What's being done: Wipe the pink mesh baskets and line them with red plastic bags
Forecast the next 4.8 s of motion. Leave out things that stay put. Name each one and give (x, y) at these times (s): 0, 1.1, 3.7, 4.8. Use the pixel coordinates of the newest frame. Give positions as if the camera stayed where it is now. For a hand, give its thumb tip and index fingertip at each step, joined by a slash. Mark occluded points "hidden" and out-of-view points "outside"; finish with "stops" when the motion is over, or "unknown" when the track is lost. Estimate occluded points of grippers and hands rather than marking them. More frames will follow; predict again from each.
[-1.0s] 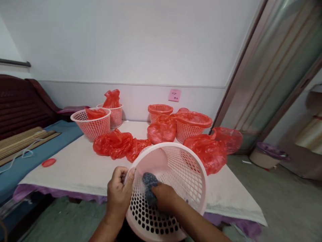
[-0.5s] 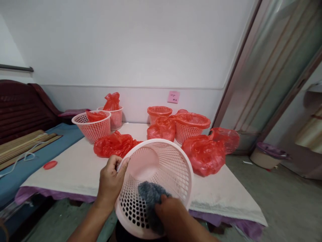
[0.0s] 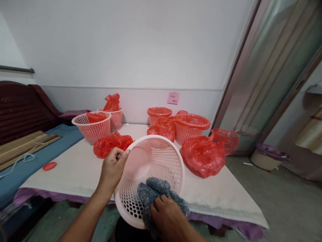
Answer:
pink mesh basket: (149, 180) (158, 192) (144, 186) (161, 196)
gray-blue cleaning cloth: (157, 196) (146, 183) (145, 200) (153, 186)
left hand: (129, 151)/(125, 157) (129, 177)/(127, 183) (156, 144)/(148, 148) (119, 191)/(121, 194)
right hand: (156, 222)/(153, 214) (153, 193)/(150, 189) (143, 215)/(144, 210) (153, 194)/(150, 191)

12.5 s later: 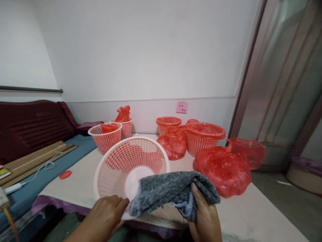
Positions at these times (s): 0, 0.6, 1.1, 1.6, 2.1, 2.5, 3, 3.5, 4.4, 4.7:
pink mesh basket: (132, 175) (140, 194) (140, 203) (139, 202) (138, 201) (138, 204) (142, 200) (142, 202) (145, 202) (147, 201)
gray-blue cleaning cloth: (174, 192) (178, 208) (153, 188) (157, 188) (153, 186) (147, 196) (152, 186) (150, 191) (152, 196) (155, 197)
left hand: (121, 213)/(127, 210) (124, 185)/(125, 190) (121, 184)/(125, 187) (120, 191)/(126, 190) (124, 194)/(129, 193) (124, 196)/(129, 197) (130, 192)/(131, 194) (131, 192)/(130, 194) stops
right hand: (191, 187)/(187, 177) (194, 201)/(185, 195) (162, 160)/(160, 162) (161, 156)/(163, 158) (143, 183)/(144, 181) (125, 183)/(123, 168) (141, 210)/(135, 197) (159, 197)/(151, 195) (171, 193)/(168, 188) (183, 180)/(179, 183)

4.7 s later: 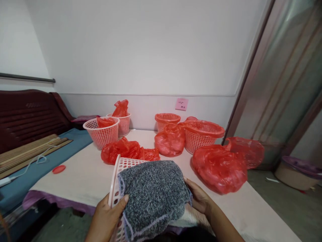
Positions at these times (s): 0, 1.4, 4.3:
gray-blue cleaning cloth: (152, 195) (178, 187) (172, 173)
left hand: (129, 192)/(127, 191) (122, 190)/(126, 191) unknown
right hand: (181, 178)/(177, 181) (182, 177)/(178, 173) (176, 180)/(175, 169)

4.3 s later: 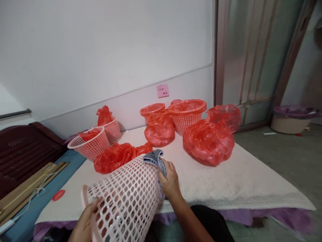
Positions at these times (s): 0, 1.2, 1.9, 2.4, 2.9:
pink mesh basket: hidden (124, 190) hidden hidden (128, 184)
gray-blue cleaning cloth: (156, 165) (161, 175) (142, 187) (145, 176) (139, 189)
right hand: (161, 170)/(159, 159) (165, 173)/(161, 165) (142, 213)/(140, 196) (150, 198)/(144, 189) (141, 209)/(135, 202)

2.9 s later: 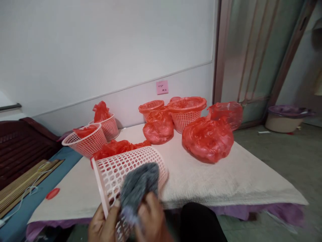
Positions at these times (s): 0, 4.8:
gray-blue cleaning cloth: (139, 188) (134, 196)
left hand: (121, 199)/(116, 191) (102, 204)/(101, 201)
right hand: (141, 209)/(135, 201) (131, 220)/(126, 218)

